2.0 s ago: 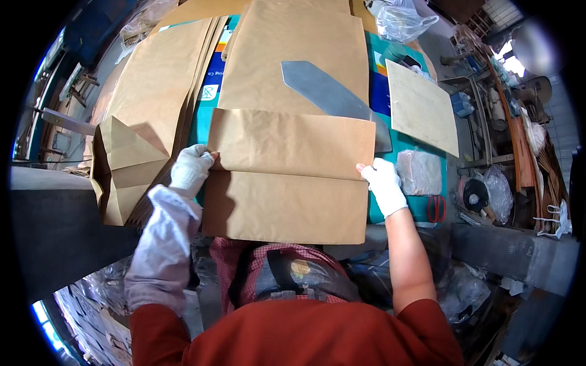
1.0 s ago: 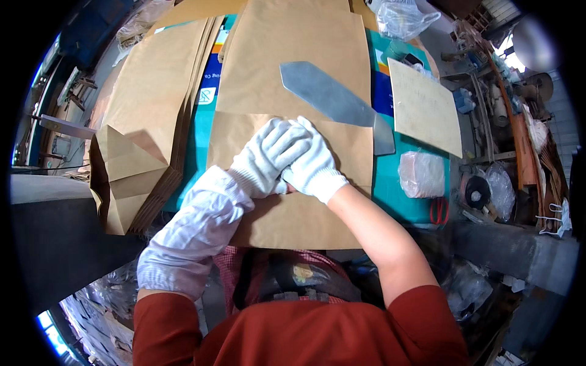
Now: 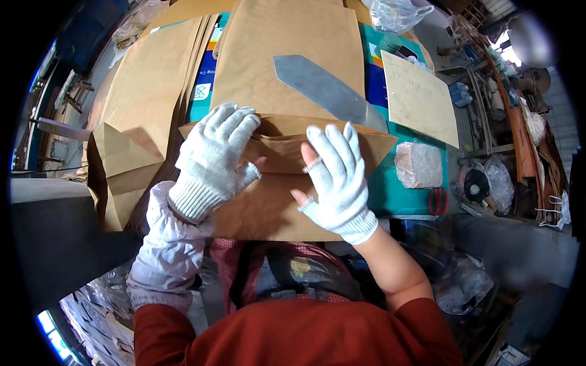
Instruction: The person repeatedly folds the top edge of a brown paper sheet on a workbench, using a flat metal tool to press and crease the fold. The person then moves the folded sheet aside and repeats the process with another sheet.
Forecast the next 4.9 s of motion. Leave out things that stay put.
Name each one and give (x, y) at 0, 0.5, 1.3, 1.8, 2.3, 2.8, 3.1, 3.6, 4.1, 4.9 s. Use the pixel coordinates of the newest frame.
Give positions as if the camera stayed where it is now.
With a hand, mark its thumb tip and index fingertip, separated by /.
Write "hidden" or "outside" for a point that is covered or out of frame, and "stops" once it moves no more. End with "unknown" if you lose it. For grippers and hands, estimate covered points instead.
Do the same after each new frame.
flat pointed metal plate: (328, 90) (328, 90) (328, 90) (328, 90) (328, 90) (328, 90) (329, 87) (290, 133) (281, 170) (285, 170)
brown paper bag sheet: (289, 87) (298, 93) (305, 106) (293, 115) (290, 110) (285, 111) (288, 109) (283, 99) (277, 104) (308, 103)
left hand: (250, 161)/(254, 116) (249, 93)/(258, 70) (331, 194)/(341, 185) (294, 142)/(300, 111) (208, 161)/(224, 144) (253, 187)/(247, 148) (263, 189)/(253, 146) (274, 180)/(258, 148) (245, 212)/(246, 182) (236, 209)/(238, 181)
right hand: (298, 190)/(301, 150) (287, 222)/(282, 207) (356, 173)/(348, 151) (321, 186)/(331, 156) (297, 164)/(309, 131) (298, 159)/(309, 130) (348, 108)/(370, 90) (347, 128)/(351, 127) (317, 152)/(323, 147) (284, 193)/(290, 156)

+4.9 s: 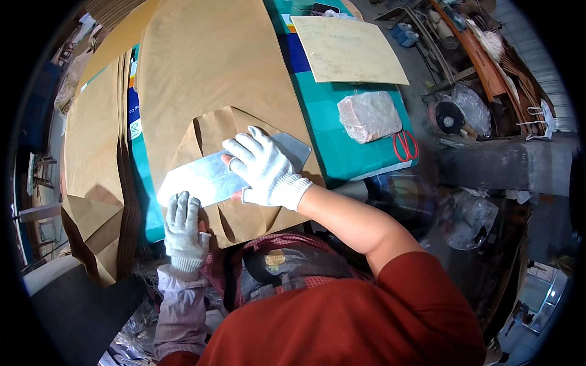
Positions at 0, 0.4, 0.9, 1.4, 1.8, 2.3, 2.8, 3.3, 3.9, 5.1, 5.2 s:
flat pointed metal plate: (231, 172) (229, 176) (228, 167) (226, 151) (231, 172) (220, 147) (244, 77) stops
brown paper bag sheet: (220, 101) (215, 107) (210, 108) (211, 94) (210, 104) (214, 89) (177, 115) (101, 159) (94, 153) stops
brown paper bag sheet: hidden hidden hidden hidden hidden hidden hidden (189, 124) (189, 124) (217, 126) (214, 127)
left hand: (200, 226)/(192, 199) (197, 233)/(192, 204) (204, 204)/(200, 192) (201, 169)/(187, 144) (229, 204)/(228, 158) (177, 192)/(166, 182) (120, 191)/(119, 180) (85, 235)/(85, 237) (143, 215)/(139, 190) (166, 201)/(173, 180) (161, 211)/(171, 187)
right hand: (237, 194)/(227, 157) (237, 195)/(226, 160) (282, 177)/(284, 166) (252, 148)/(271, 125) (254, 197)/(242, 155) (266, 128)/(279, 109) (280, 151)/(281, 138) (136, 196)/(131, 194) (296, 149)/(306, 123) (308, 154)/(306, 143) (310, 161)/(307, 156)

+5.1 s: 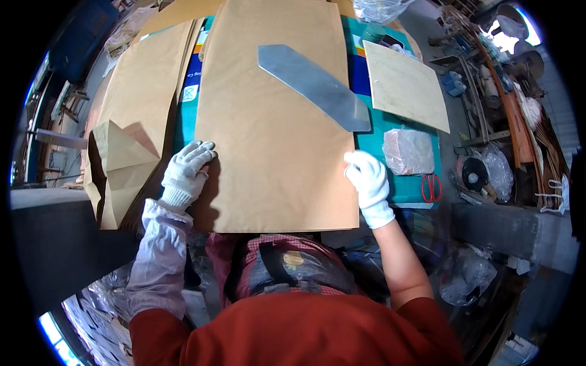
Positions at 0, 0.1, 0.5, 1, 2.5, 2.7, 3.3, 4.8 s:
brown paper bag sheet: (277, 117) (273, 117) (270, 85) (263, 85) (270, 79) (262, 82) (276, 94) (277, 106)
left hand: (199, 171)/(212, 153) (191, 179)/(208, 160) (203, 149)/(204, 155) (202, 144)/(199, 154) (234, 148)/(237, 113) (231, 160)/(235, 118) (231, 132)/(237, 127) (223, 146)/(247, 116)
right hand: (346, 170)/(348, 159) (345, 177)/(345, 172) (348, 151)/(360, 160) (347, 153)/(358, 150) (315, 183)/(323, 153) (282, 161)/(282, 119) (323, 205)/(319, 166) (314, 182)/(324, 150)

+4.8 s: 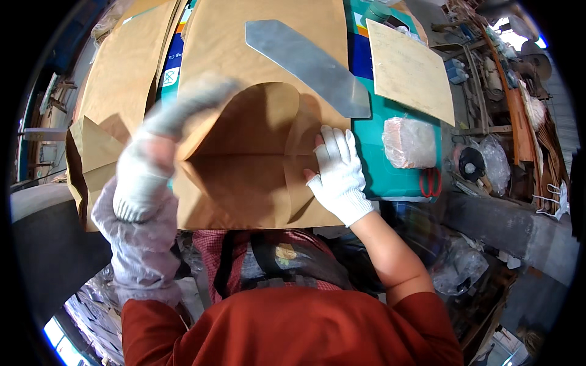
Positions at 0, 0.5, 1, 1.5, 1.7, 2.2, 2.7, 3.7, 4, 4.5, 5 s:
flat pointed metal plate: (309, 65) (309, 65) (297, 53) (263, 99) (265, 155) (253, 155) (260, 152) (258, 148) (259, 133) (256, 141) (253, 149)
brown paper bag sheet: (264, 91) (260, 90) (255, 91) (252, 79) (249, 86) (256, 84) (264, 80) (259, 79) (262, 70) stops
left hand: (196, 144)/(228, 103) (218, 171)/(207, 131) (230, 186)/(223, 138) (246, 160)/(228, 122) (208, 185)/(171, 157) (224, 201)/(222, 168) (213, 200)/(213, 169) (219, 176)/(224, 163) (226, 153)/(212, 118) (242, 175)/(247, 139) (203, 162)/(187, 135)
right hand: (306, 172)/(318, 138) (276, 140)/(288, 105) (312, 86)/(332, 66) (322, 99)/(329, 93) (306, 137)/(313, 132) (292, 130)/(299, 125) (261, 176)/(261, 137) (305, 174)/(311, 165) (301, 161)/(321, 128) (291, 169)/(292, 139) (301, 153)/(317, 127)

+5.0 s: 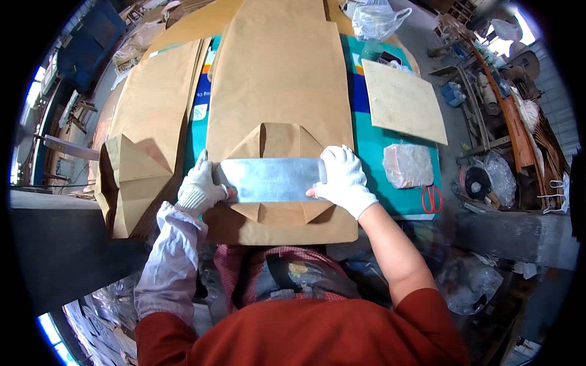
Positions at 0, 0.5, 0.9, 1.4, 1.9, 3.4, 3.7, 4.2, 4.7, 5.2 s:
flat pointed metal plate: (272, 179) (312, 120) (308, 113) stops
brown paper bag sheet: (280, 112) (269, 108) (177, 135) (155, 134) (154, 116) stops
brown paper bag sheet: hidden hidden (177, 138) (177, 138) (177, 138) (267, 116) (257, 103) (247, 108) (261, 105) (275, 99)
left hand: (227, 190)/(212, 165) (201, 167)/(204, 163) (114, 153)/(116, 142) (108, 191)/(108, 191) (170, 194)/(165, 165) (195, 194)/(207, 177) (210, 167)/(205, 172) (214, 161)/(210, 166) (276, 189)/(276, 148) (260, 153)/(251, 118)
right hand: (314, 182)/(326, 160) (336, 185)/(341, 169) (258, 189)/(271, 183) (179, 173)/(175, 162) (326, 177)/(338, 152) (346, 181)/(352, 180) (346, 171)/(357, 176) (324, 172)/(325, 147) (273, 174)/(273, 142) (334, 166)/(342, 143)

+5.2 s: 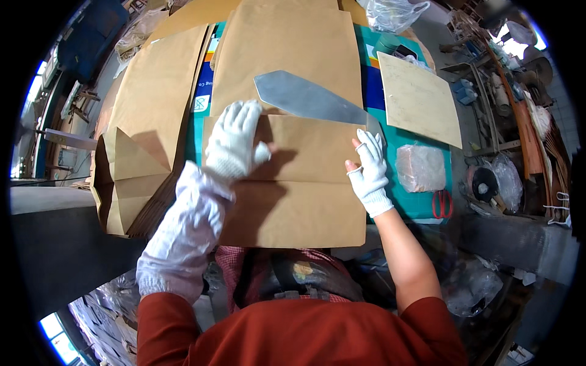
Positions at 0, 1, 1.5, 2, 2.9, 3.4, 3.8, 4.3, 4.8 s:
flat pointed metal plate: (316, 101) (316, 101) (316, 101) (316, 101) (316, 101) (316, 101) (306, 90) (277, 180) (272, 182)
brown paper bag sheet: (287, 96) (291, 107) (295, 129) (294, 122) (287, 120) (282, 125) (283, 115) (276, 116) (274, 118)
left hand: (267, 148)/(258, 110) (250, 122)/(251, 117) (291, 227)/(300, 214) (286, 180)/(295, 161) (236, 189)/(235, 155) (258, 196)/(247, 156) (286, 174)/(277, 134) (245, 220)/(244, 187) (244, 220)/(244, 189)
right hand: (345, 165)/(355, 140) (294, 231)/(294, 210) (387, 184)/(354, 165) (324, 190)/(332, 160) (300, 169)/(310, 136) (322, 139)/(333, 115) (339, 103)/(357, 97) (313, 160)/(320, 158) (307, 159)/(314, 157)

